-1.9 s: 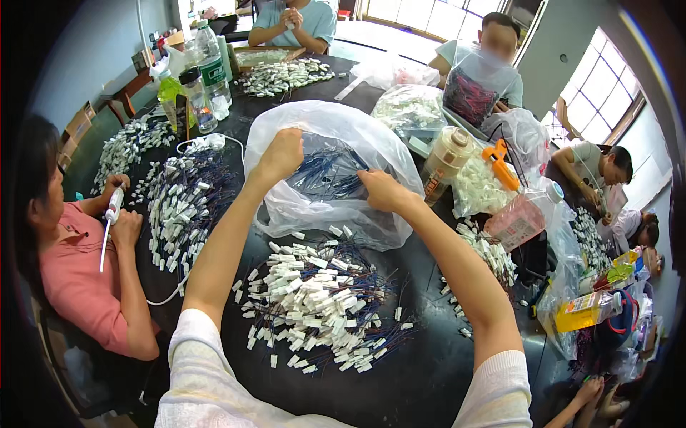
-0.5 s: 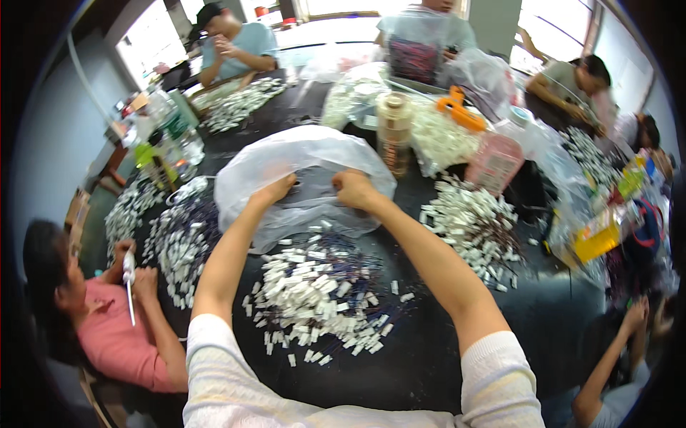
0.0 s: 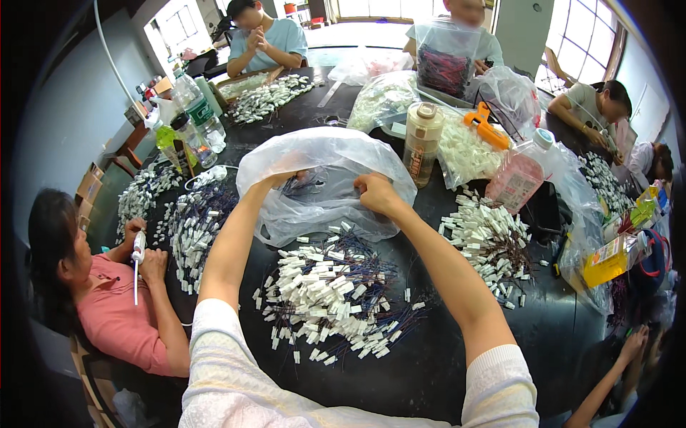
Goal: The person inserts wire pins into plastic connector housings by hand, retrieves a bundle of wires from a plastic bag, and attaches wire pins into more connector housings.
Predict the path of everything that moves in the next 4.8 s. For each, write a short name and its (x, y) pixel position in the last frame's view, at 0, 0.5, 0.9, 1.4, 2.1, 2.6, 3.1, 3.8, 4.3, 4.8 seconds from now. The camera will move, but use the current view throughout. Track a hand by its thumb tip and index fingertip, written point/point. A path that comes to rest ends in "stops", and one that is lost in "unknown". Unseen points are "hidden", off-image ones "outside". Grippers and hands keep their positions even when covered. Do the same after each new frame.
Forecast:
bundle of blue wires: (295, 180) (312, 178) (342, 176) (360, 199) (496, 340) (495, 350) (495, 354) (497, 351) (499, 350) (493, 342)
left hand: (309, 162)/(306, 166) (310, 141)/(313, 144) (343, 164)/(339, 164) (359, 180)/(366, 179) (511, 330)/(519, 334) (508, 338)/(513, 342) (508, 347)/(506, 354) (507, 345)/(507, 351) (511, 341)/(512, 346) (504, 326)/(510, 330)
right hand: (367, 195)/(357, 184) (365, 187)/(357, 178) (367, 173)/(360, 170) (437, 207)/(419, 201) (540, 304)/(517, 304) (529, 316)/(513, 316) (532, 315)/(514, 320) (549, 325)/(541, 339) (525, 345)/(522, 368) (520, 334)/(513, 334)

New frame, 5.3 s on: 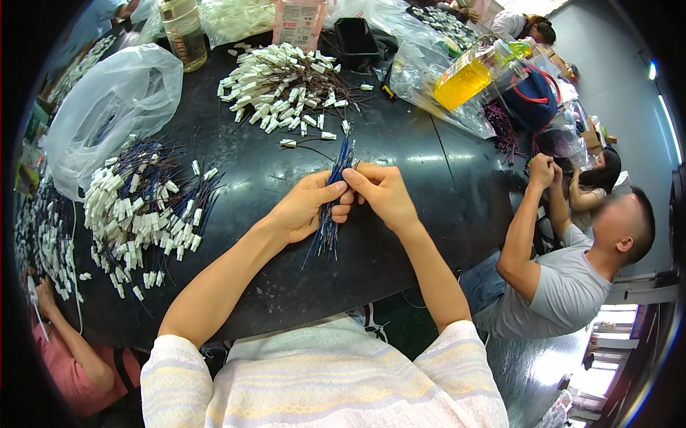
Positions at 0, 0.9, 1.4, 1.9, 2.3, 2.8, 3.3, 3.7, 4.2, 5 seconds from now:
bundle of blue wires: (333, 197) (328, 186) (329, 188) (332, 186) (319, 190) (369, 152) (355, 152) (353, 153) (363, 178) (333, 153)
left hand: (344, 181)/(352, 185) (330, 162)/(340, 167) (327, 164)/(339, 167) (330, 165)/(345, 168) (318, 156)/(329, 160) (394, 153)/(401, 147) (391, 137)/(389, 132) (391, 149)/(390, 139) (387, 213)/(396, 180) (372, 137)/(371, 145)
right hand: (349, 172)/(348, 187) (374, 190)/(364, 180) (330, 247)/(350, 233) (350, 234)/(354, 230) (345, 240)/(341, 224) (375, 188)/(366, 176) (365, 159)/(362, 152) (363, 156)/(361, 146) (363, 155)/(364, 146) (351, 154)/(348, 145)

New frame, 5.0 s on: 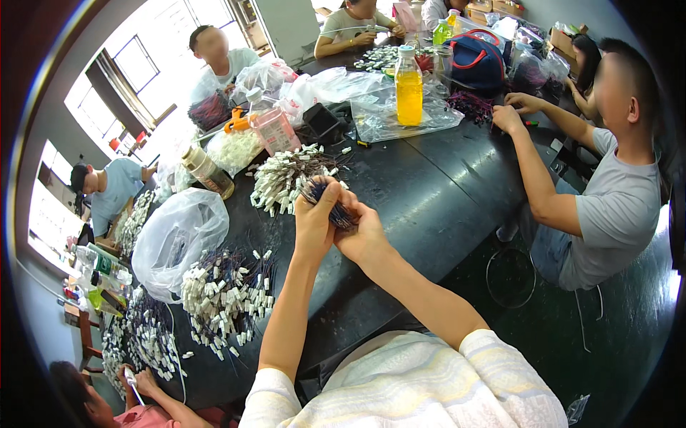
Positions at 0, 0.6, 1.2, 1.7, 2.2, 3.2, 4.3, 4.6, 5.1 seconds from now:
bundle of blue wires: (329, 205) (328, 209) (305, 207) (303, 203) (335, 210) (341, 198) (341, 221) (347, 201) (335, 222)
left hand: (336, 182)/(341, 187) (336, 182)/(335, 185) (281, 175)/(295, 176) (279, 178)/(293, 176) (319, 178)/(334, 170) (351, 193)/(330, 170) (311, 219)/(329, 210) (318, 226)/(337, 215) (341, 261)/(346, 264)
right hand: (350, 201)/(342, 197) (348, 199)/(339, 194) (337, 208)/(332, 215) (338, 220)/(343, 230) (365, 202)/(372, 207) (346, 201)/(342, 181) (319, 223)/(321, 221) (331, 190)/(330, 208) (323, 204)/(324, 219)

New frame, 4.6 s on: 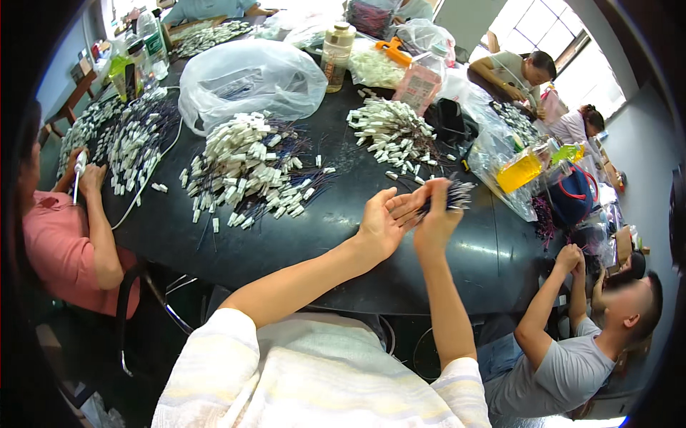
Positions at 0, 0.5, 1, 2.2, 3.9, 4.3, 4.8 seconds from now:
bundle of blue wires: (445, 199) (411, 202) stops
white connector housing: hidden hidden hidden (379, 188) (384, 205) stops
left hand: (394, 191)/(412, 196) (389, 234)/(387, 239) (379, 221)/(378, 217) (381, 192)/(383, 186) (383, 199)/(386, 199) (385, 204)/(387, 204) (362, 169)/(367, 157)
right hand: (442, 180)/(426, 190) (416, 180)/(407, 191) (418, 184)/(407, 197) (407, 199)/(404, 200) (403, 204)/(406, 206) (400, 208)/(401, 208) (402, 203)/(399, 206)

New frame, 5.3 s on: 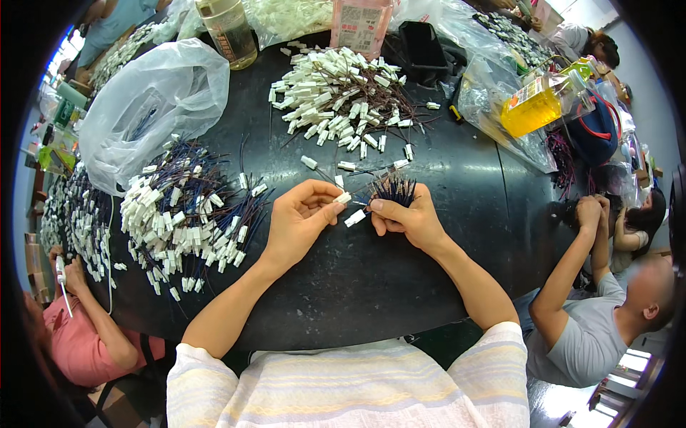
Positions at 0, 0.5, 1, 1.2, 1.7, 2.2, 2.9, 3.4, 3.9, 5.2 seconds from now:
white connector housing: (355, 217) (353, 217) (354, 216) (355, 218) (346, 222) (349, 213) (252, 268) (252, 268) hidden hidden
white connector housing: (343, 198) (343, 201) (351, 211) (353, 212) (344, 219) (349, 208) hidden hidden hidden hidden
white connector housing: (309, 163) (309, 163) (309, 163) (309, 163) (309, 163) (309, 163) (304, 170) (305, 168) (330, 193) (345, 203)
left hand: (341, 203)/(341, 192) (339, 209)/(341, 196) (342, 217)/(348, 206) (344, 219)/(351, 207) (345, 217)/(351, 210) (351, 216)/(354, 204) (295, 176)/(303, 161) (296, 169)/(305, 157) (323, 199)/(321, 189) (332, 210)/(338, 197)
right hand: (375, 201)/(376, 207) (371, 203)/(373, 210) (374, 211)/(376, 209) (374, 212)/(376, 210) (365, 215)/(368, 214) (368, 207)/(373, 208) (374, 197)/(374, 198) (373, 198)/(372, 202) (366, 209)/(366, 203) (364, 211)/(365, 206)

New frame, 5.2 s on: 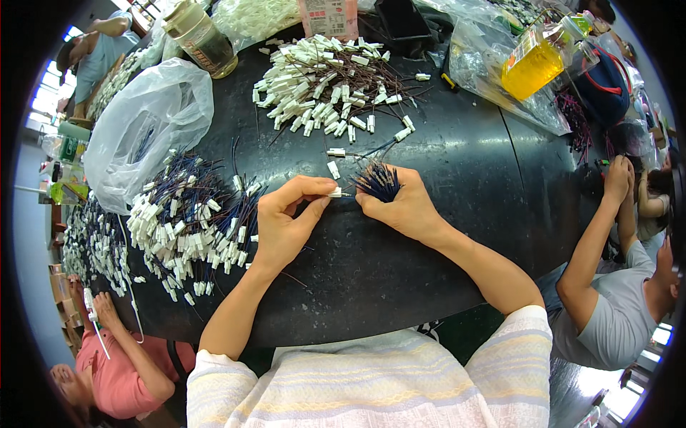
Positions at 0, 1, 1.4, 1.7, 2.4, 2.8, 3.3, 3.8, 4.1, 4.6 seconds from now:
bundle of blue wires: (378, 184) (381, 180) (382, 179) (382, 179) (383, 181) (379, 176) (391, 175) (386, 178) stops
white connector housing: (334, 192) (337, 199) (338, 200) (338, 201) (342, 215) (339, 209) (344, 215) stops
white connector housing: (333, 170) (327, 167) (323, 188) (328, 196) (342, 203) (338, 197) (343, 202) (340, 207) stops
white connector housing: (337, 152) (337, 152) (337, 152) (337, 152) (337, 152) (337, 152) (337, 156) (329, 188) (325, 191) (331, 195)
left hand: (326, 200)/(330, 186) (328, 173)/(317, 165) (320, 196)/(322, 185) (323, 202)/(327, 188) (334, 211)/(337, 201) (324, 201)/(329, 193) (329, 156)/(334, 142) (325, 187)/(331, 176) (322, 191)/(329, 182) (327, 200)/(332, 187)

